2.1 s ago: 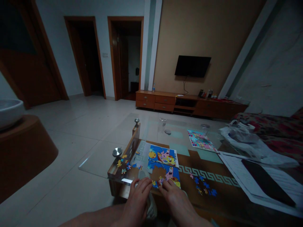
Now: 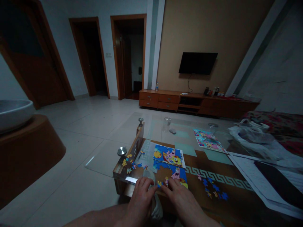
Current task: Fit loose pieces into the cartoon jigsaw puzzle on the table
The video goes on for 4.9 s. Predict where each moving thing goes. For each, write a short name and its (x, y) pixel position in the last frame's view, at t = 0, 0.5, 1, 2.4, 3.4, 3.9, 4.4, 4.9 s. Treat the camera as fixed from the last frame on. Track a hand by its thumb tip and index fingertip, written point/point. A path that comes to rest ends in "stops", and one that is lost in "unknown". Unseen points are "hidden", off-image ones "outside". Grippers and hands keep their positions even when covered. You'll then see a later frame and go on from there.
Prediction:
right hand: (172, 193)/(161, 188) (172, 193)/(161, 189) (173, 191)/(160, 187) (172, 191)/(161, 186) (172, 215)/(162, 193) stops

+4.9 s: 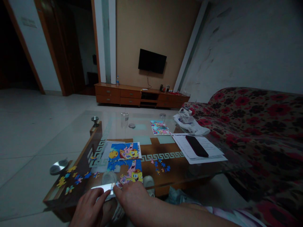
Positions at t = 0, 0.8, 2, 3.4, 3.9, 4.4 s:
left hand: (99, 205)/(110, 193) (100, 205)/(111, 190) (109, 198)/(112, 189) (103, 206)/(111, 191) (100, 209)/(110, 192) (101, 210)/(111, 192)
right hand: (126, 207)/(117, 191) (129, 192)/(115, 187) (130, 192)/(115, 187) (129, 192)/(117, 192) (128, 197)/(112, 196) (132, 190)/(119, 185)

